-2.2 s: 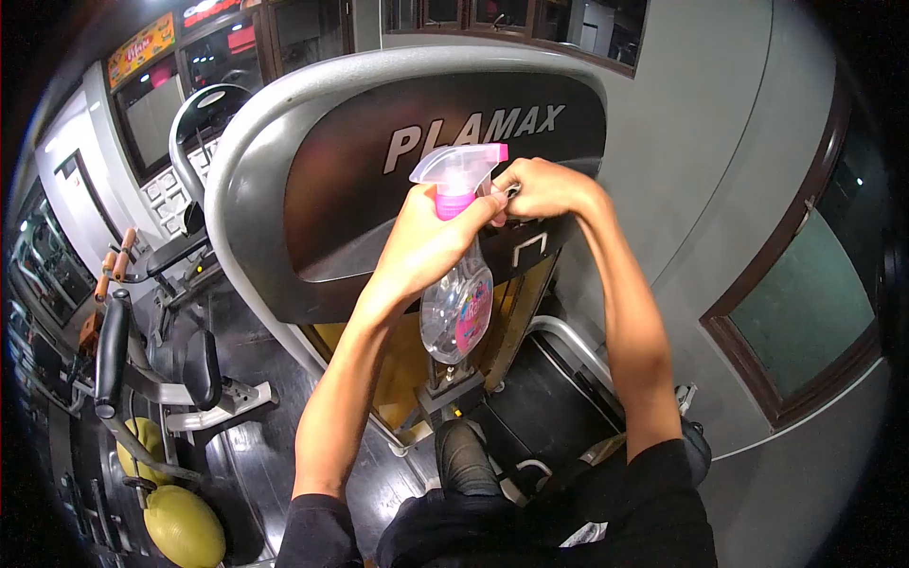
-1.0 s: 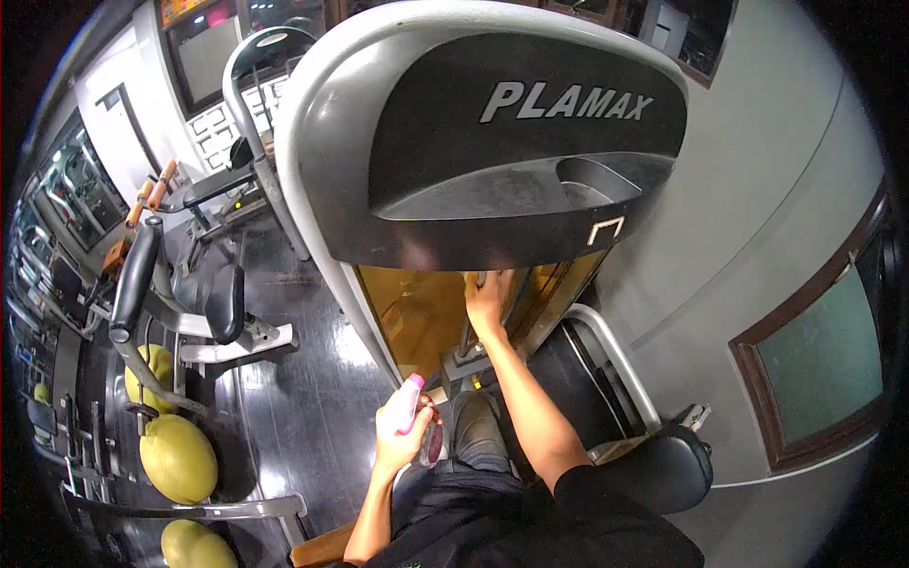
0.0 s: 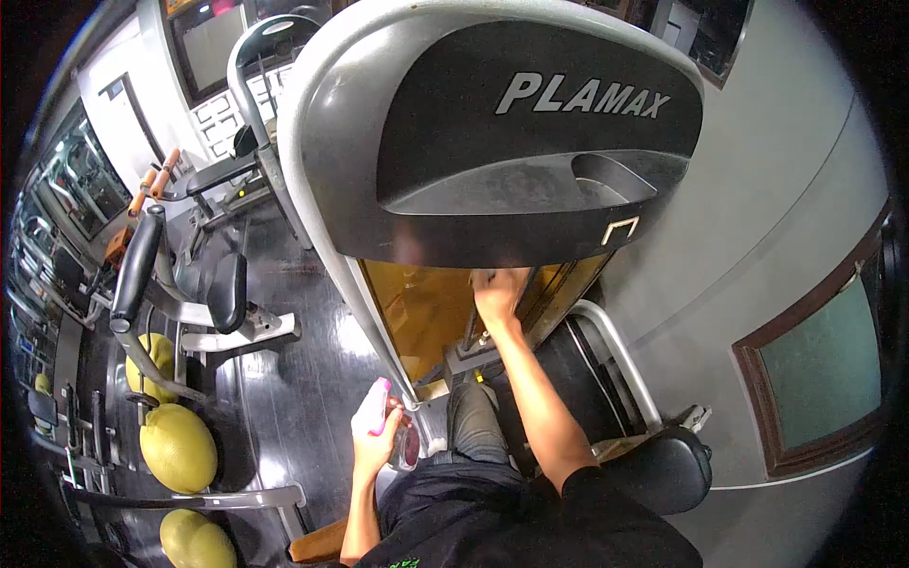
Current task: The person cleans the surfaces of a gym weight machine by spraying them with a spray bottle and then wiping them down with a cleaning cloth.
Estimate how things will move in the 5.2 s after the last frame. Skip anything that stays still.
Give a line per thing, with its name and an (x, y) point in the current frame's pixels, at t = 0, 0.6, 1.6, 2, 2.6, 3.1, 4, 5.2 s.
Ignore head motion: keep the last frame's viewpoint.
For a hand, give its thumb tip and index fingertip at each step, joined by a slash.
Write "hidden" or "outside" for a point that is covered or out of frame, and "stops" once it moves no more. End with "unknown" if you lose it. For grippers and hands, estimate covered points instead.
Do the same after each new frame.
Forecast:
clear spray bottle with pink nozzle: (391, 423) (387, 417) (394, 414) (390, 417) (390, 415) (431, 394) (501, 373) (638, 283)
off-white cleaning cloth: (486, 277) (534, 297) (532, 287) (531, 283) (525, 346) (552, 398) (592, 352) (700, 84)
left hand: (398, 409)/(393, 393) (396, 404)/(389, 381) (404, 400)/(397, 374) (400, 404)/(395, 381) (402, 401)/(400, 390) (448, 403)/(447, 385) (517, 398)/(518, 369) (655, 295)/(645, 277)
right hand: (483, 264)/(489, 246) (537, 297)/(551, 282) (552, 242)/(563, 228) (553, 256)/(563, 251) (532, 335)/(537, 321) (572, 398)/(563, 383) (608, 360)/(605, 342) (699, 104)/(715, 80)

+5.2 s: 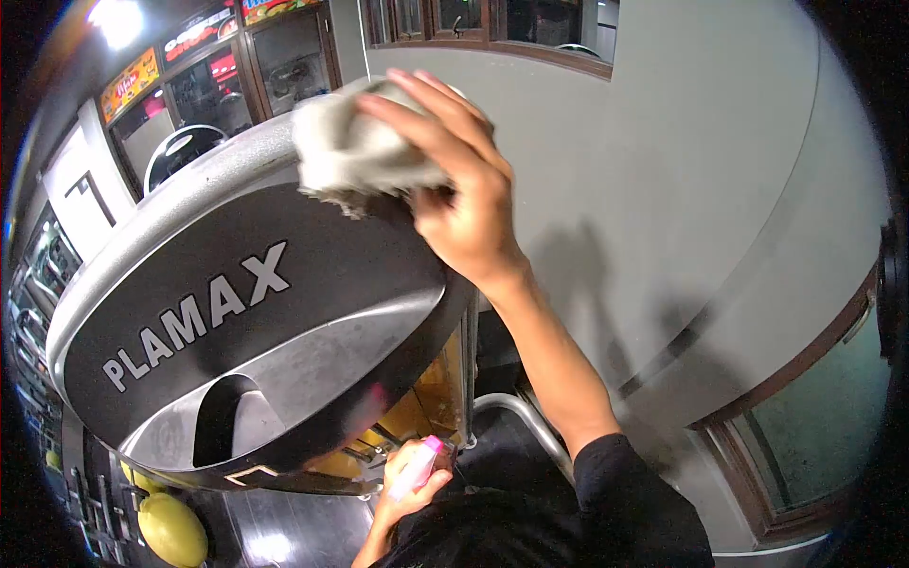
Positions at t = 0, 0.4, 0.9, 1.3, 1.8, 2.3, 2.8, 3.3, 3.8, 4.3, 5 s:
clear spray bottle with pink nozzle: (422, 464) (423, 465) (400, 465) (417, 453) (391, 458) (385, 460) (401, 457) (442, 432) (505, 420) (500, 439) (490, 439)
off-white cleaning cloth: (372, 145) (463, 277) (421, 248) (446, 253) (418, 189) (456, 258) (458, 261) (418, 159) (480, 248) (306, 122) (184, 150)
left hand: (454, 476)/(439, 453) (455, 473)/(438, 457) (429, 475)/(415, 454) (447, 467)/(430, 445) (419, 471)/(407, 442) (410, 472)/(403, 450) (430, 475)/(427, 444) (470, 444)/(464, 422) (528, 418)/(517, 402) (522, 428)/(508, 417) (501, 424)/(492, 421)
right hand: (424, 174)/(382, 117) (478, 291)/(477, 250) (454, 257)/(428, 216) (459, 266)/(453, 224) (454, 202)/(433, 139) (470, 274)/(470, 223) (459, 278)/(481, 228) (450, 177)/(433, 121) (483, 266)/(479, 220) (337, 99)/(289, 66) (219, 123)/(172, 124)

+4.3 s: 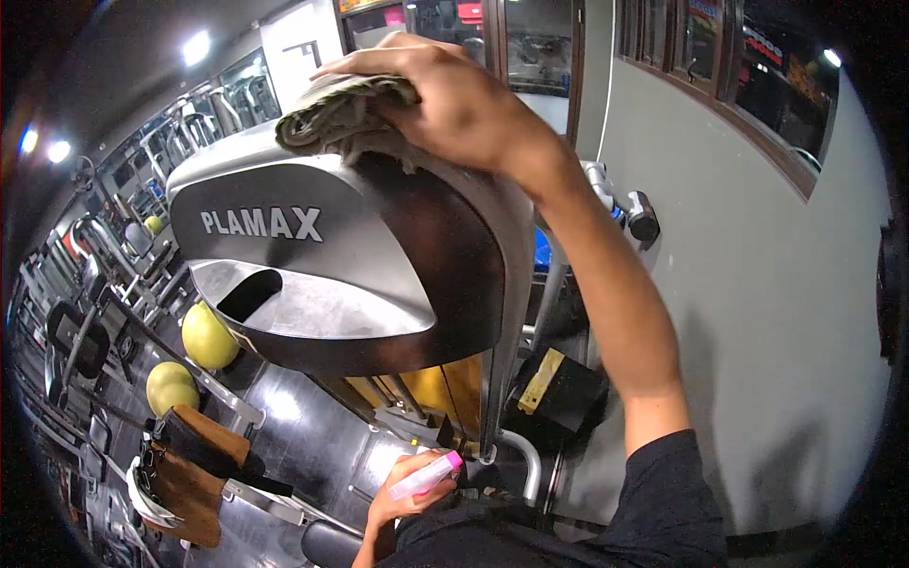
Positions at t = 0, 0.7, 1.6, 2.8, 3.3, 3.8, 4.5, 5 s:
clear spray bottle with pink nozzle: (429, 476) (425, 468) (394, 490) (420, 473) (431, 478) (446, 495) (461, 496) (468, 505)
off-white cleaning cloth: (345, 118) (303, 95) (533, 267) (309, 132) (495, 261) (523, 328) (517, 271) (519, 344)
left hand: (454, 485)/(452, 467) (445, 467)/(442, 458) (423, 491)/(418, 479) (430, 472)/(427, 474) (441, 475)/(443, 478) (458, 490)/(461, 494) (473, 487)/(464, 481) (478, 495)/(474, 492)
right hand: (395, 98)/(332, 65) (337, 83)/(302, 70) (522, 305)/(546, 242) (349, 105)/(291, 106) (508, 299)/(481, 264) (530, 346)/(523, 323) (526, 299)/(524, 252) (503, 366)/(529, 322)

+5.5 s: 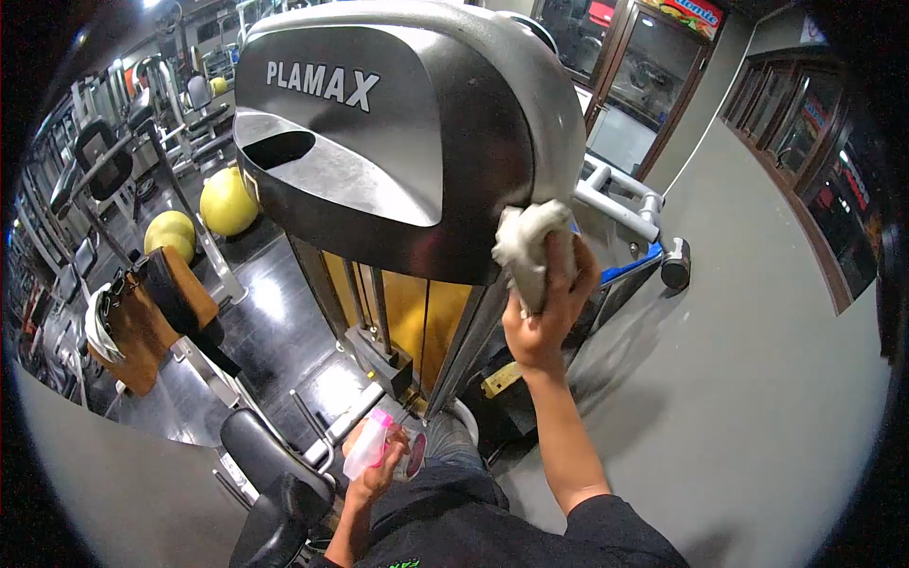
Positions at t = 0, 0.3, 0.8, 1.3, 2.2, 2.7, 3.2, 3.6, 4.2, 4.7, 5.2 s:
clear spray bottle with pink nozzle: (384, 446) (391, 438) (374, 419) (368, 419) (365, 403) (359, 402) (361, 399) (374, 386) (381, 403) (351, 423) (333, 431)
off-white cleaning cloth: (531, 250) (482, 336) (514, 166) (461, 309) (450, 205) (476, 261) (391, 94) (358, 25) (488, 303) (507, 202) (412, 280)
left hand: (397, 441)/(395, 441) (406, 434)/(404, 431) (393, 420)/(390, 420) (384, 421)/(378, 419) (382, 410)/(377, 405) (374, 408)/(371, 410) (382, 406)/(379, 395) (401, 397)/(399, 379) (414, 415)/(410, 396) (385, 432)/(380, 410) (361, 434)/(360, 418)
right hand: (522, 283)/(547, 235) (480, 356)/(486, 323) (526, 227)/(538, 129) (459, 336)/(463, 293) (476, 268)/(457, 166) (480, 297)/(475, 247) (428, 142)/(382, 73) (391, 27)/(400, 19) (471, 325)/(481, 296) (508, 257)/(526, 206) (406, 322)/(409, 276)

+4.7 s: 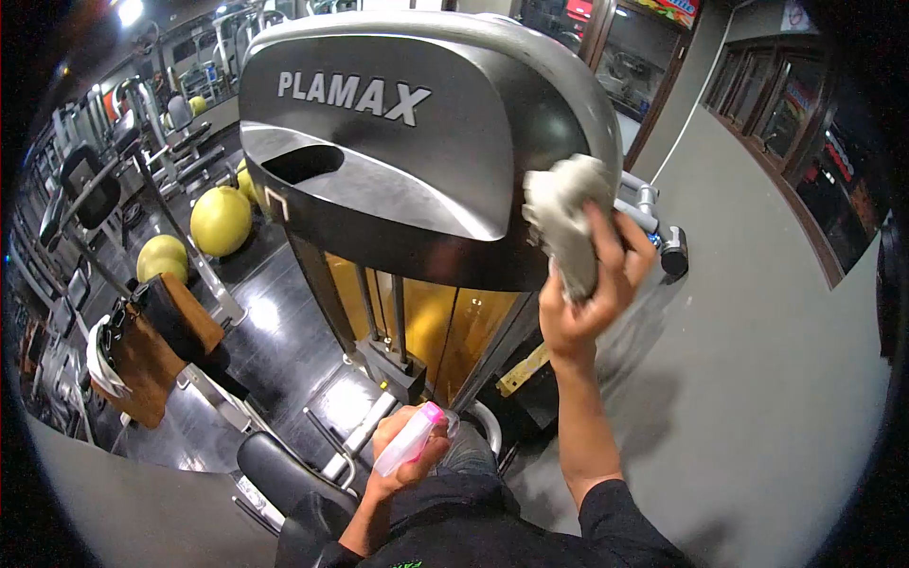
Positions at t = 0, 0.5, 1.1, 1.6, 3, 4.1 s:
clear spray bottle with pink nozzle: (413, 437) (393, 448) (379, 462) (365, 481) (387, 475) (366, 448)
off-white cleaning cloth: (565, 217) (482, 294) (420, 263) (302, 248) (326, 169) (312, 177)
left hand: (448, 441)/(440, 421) (424, 447)/(419, 432) (409, 457)/(403, 444) (394, 471)/(382, 459) (416, 467)/(405, 455) (389, 443)/(376, 428)
right hand: (564, 266)/(588, 222) (475, 334)/(482, 291) (418, 301)/(386, 270) (307, 280)/(287, 265) (308, 203)/(314, 163) (326, 181)/(310, 154)

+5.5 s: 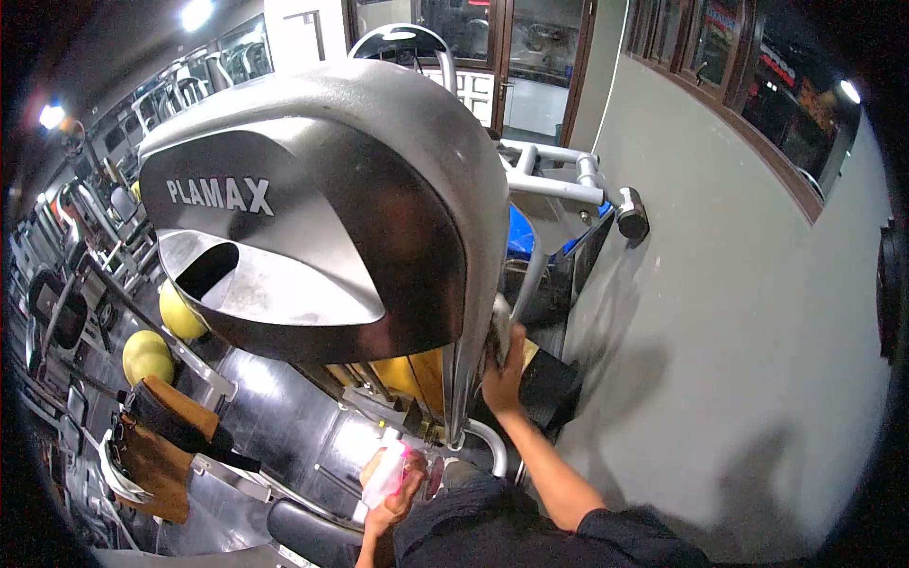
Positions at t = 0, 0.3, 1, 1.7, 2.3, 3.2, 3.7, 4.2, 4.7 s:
clear spray bottle with pink nozzle: (398, 473) (411, 454) (422, 444) (422, 446) (419, 437) (373, 484) (361, 503) (340, 514) (325, 514)
off-white cleaning cloth: (500, 327) (494, 346) (512, 284) (504, 137) (494, 343) (483, 401) (452, 416) (452, 374) (455, 408)
left hand: (414, 476)/(411, 475) (436, 457)/(429, 449) (449, 437)/(442, 432) (454, 441)/(445, 433) (446, 434)/(438, 425) (390, 486)/(389, 482) (378, 505)/(373, 501) (353, 510)/(352, 510) (335, 508)/(334, 506)
right hand: (490, 343)/(500, 319) (488, 352)/(498, 327) (504, 297)/(505, 268) (494, 167)/(504, 127) (486, 356)/(495, 334) (485, 413)/(488, 388) (454, 422)/(453, 402) (457, 387)/(453, 365) (456, 420)/(467, 391)

